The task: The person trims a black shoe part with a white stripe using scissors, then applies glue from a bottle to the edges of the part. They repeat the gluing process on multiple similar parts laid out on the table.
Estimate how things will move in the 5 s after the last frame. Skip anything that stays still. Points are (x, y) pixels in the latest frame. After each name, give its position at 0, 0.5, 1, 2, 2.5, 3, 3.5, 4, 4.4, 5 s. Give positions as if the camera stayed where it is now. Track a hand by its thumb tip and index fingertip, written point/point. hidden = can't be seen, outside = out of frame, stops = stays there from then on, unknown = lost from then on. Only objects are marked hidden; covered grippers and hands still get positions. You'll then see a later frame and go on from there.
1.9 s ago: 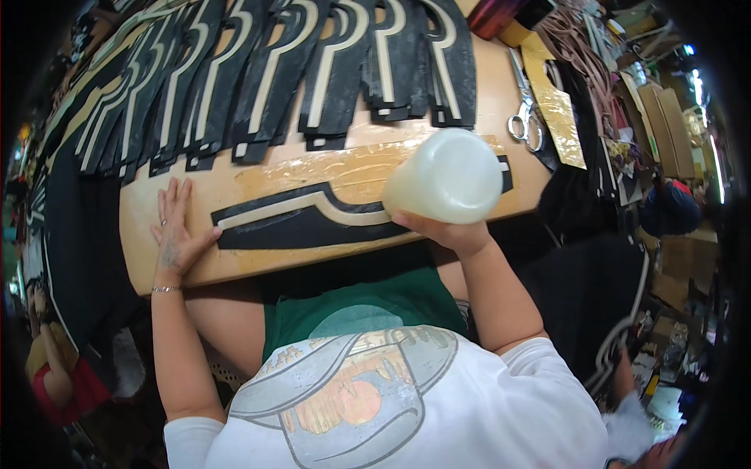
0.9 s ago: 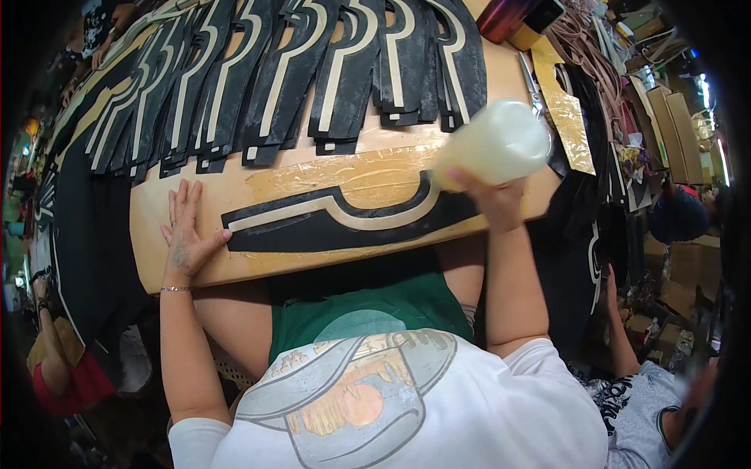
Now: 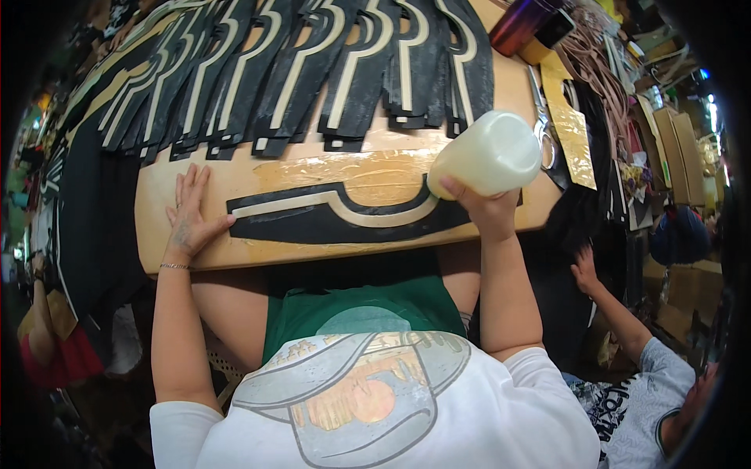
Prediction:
translucent glue bottle with green cap: (485, 157) (540, 200) (563, 190) (503, 190) (553, 197) (328, 222) (310, 204) (277, 200) (314, 201) (350, 195)
left hand: (231, 223)/(206, 171) (233, 224)/(206, 171) (232, 223)/(206, 170) (234, 222)/(207, 168) (236, 223)/(209, 169) (241, 217)/(212, 165) (244, 214)/(218, 164) (226, 196)/(207, 161) (174, 201)/(172, 172) (173, 200)/(170, 171)
right hand: (457, 173)/(487, 140) (525, 197)/(546, 182) (532, 191)/(545, 182) (465, 209)/(491, 165) (519, 204)/(547, 179) (313, 261)/(305, 206) (293, 253)/(288, 212) (264, 247)/(255, 202) (302, 238)/(295, 165) (326, 232)/(337, 150)

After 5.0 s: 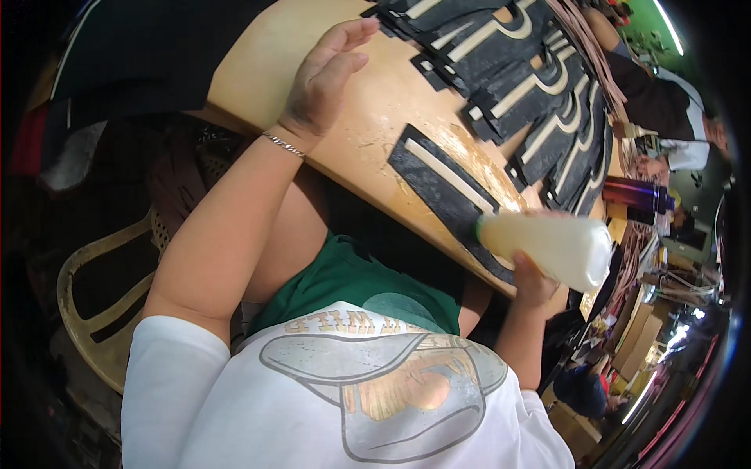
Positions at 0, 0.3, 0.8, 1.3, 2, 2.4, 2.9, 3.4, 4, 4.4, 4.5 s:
translucent glue bottle with green cap: (546, 245) (543, 233) (547, 258) (547, 202) (560, 297) (569, 286) (576, 280) (512, 132) (538, 203) (574, 265) (574, 273)
left hand: (360, 58)/(376, 28) (386, 92)/(398, 66) (390, 95)/(398, 75) (386, 94)/(395, 78) (428, 118)/(402, 116) (438, 117)/(400, 118) (414, 83)/(415, 99) (404, 109)/(396, 90) (405, 113)/(394, 86) (407, 129)/(406, 89) (406, 126)/(406, 88)
right hand: (506, 251)/(551, 203) (496, 240)/(533, 197) (505, 258)/(536, 226) (498, 210)/(522, 191) (510, 294)/(555, 265) (543, 282)/(568, 261) (548, 276)/(575, 266) (474, 165)/(507, 120) (497, 226)/(546, 183) (549, 274)/(586, 247) (555, 276)/(590, 253)

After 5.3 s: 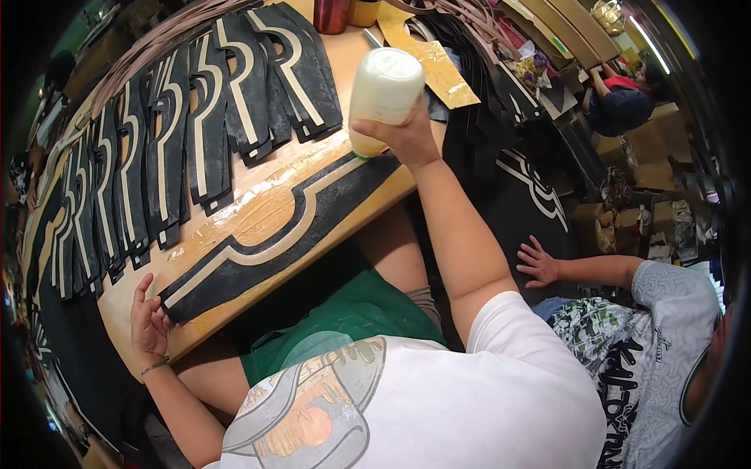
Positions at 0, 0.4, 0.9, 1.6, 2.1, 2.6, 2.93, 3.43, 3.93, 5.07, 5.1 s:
translucent glue bottle with green cap: (384, 100) (464, 137) (436, 159) (475, 198) (447, 181) (423, 183) (419, 184) (416, 182) (412, 178) (467, 127) (461, 124)
right hand: (356, 132)/(376, 81) (441, 158)/(456, 116) (428, 177)/(433, 133) (493, 200)/(483, 167) (469, 184)/(451, 146) (446, 182)/(426, 146) (440, 182)/(421, 146) (432, 183)/(415, 155) (428, 180)/(410, 153) (442, 144)/(469, 98) (434, 142)/(460, 97)

